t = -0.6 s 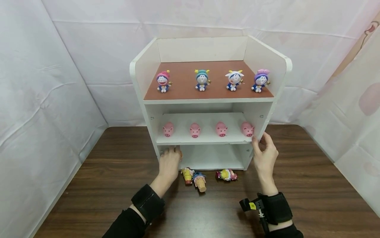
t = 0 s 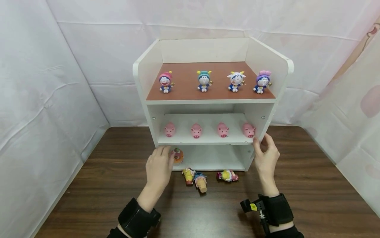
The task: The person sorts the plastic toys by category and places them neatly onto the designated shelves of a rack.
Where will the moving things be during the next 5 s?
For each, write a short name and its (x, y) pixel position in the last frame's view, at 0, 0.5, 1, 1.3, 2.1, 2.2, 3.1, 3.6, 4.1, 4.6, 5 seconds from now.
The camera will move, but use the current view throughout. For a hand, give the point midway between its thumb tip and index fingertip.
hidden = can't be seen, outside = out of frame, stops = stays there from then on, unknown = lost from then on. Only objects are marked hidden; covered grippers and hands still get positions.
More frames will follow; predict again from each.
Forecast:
left hand: (171, 152) (154, 145) (157, 137) stops
right hand: (259, 135) (259, 135) (259, 135) (259, 135) (264, 151) (261, 154) (235, 175) (230, 175) stops

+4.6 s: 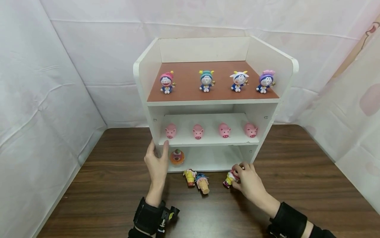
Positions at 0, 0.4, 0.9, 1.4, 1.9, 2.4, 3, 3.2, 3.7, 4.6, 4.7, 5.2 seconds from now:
pink bear ice cream figurine: (230, 178) (228, 180) (227, 179) (229, 180) (229, 181) (230, 180) (217, 168) (210, 162) (201, 155) (198, 154) stops
right hand: (233, 178) (232, 178) (227, 183) (227, 181) (228, 183) (227, 183) (216, 170) (209, 165) (200, 157) (196, 156) (196, 156) (203, 156)

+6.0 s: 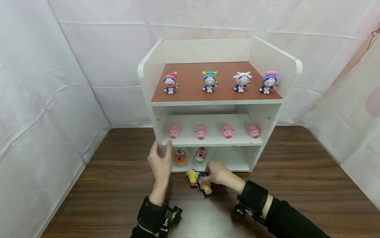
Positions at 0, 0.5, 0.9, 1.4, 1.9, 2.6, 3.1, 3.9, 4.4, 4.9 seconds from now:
blue ice cream cone figurine: (205, 184) (206, 184) (206, 183) (209, 181) (210, 178) (215, 182) stops
right hand: (203, 182) (203, 183) (204, 183) (206, 179) (209, 176) (216, 183) (218, 186) (214, 188) (217, 188) (218, 185)

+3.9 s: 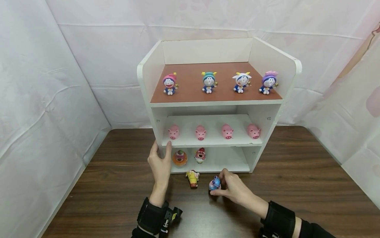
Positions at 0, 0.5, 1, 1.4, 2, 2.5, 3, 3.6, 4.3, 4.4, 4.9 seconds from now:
blue ice cream cone figurine: (215, 184) (214, 185) (214, 185) (213, 184) (213, 184) (218, 177) (218, 161) (218, 155) stops
right hand: (214, 188) (217, 189) (218, 186) (212, 186) (212, 187) (216, 179) (217, 164) (217, 152) (218, 152) (220, 153) (215, 165)

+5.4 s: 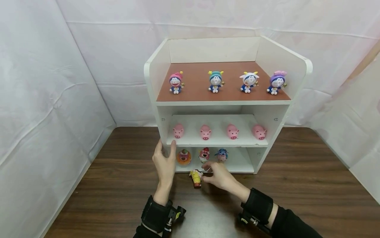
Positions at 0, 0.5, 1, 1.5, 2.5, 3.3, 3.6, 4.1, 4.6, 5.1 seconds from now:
yellow and white dessert figurine: (196, 178) (196, 177) (195, 178) (196, 181) (197, 191) (198, 192) (199, 193) (202, 189) stops
right hand: (201, 174) (194, 174) (194, 177) (195, 181) (199, 194) (196, 195) (197, 195) (198, 192) (200, 194) (201, 195)

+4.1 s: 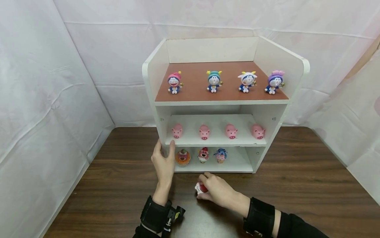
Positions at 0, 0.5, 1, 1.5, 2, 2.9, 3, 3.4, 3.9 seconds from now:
yellow and white dessert figurine: (201, 189) (202, 191) (203, 190) (203, 190) (202, 193) (224, 184) (228, 180) (240, 163) hidden
right hand: (197, 192) (199, 194) (200, 195) (200, 193) (202, 198) (225, 184) (230, 180) (242, 165) unknown

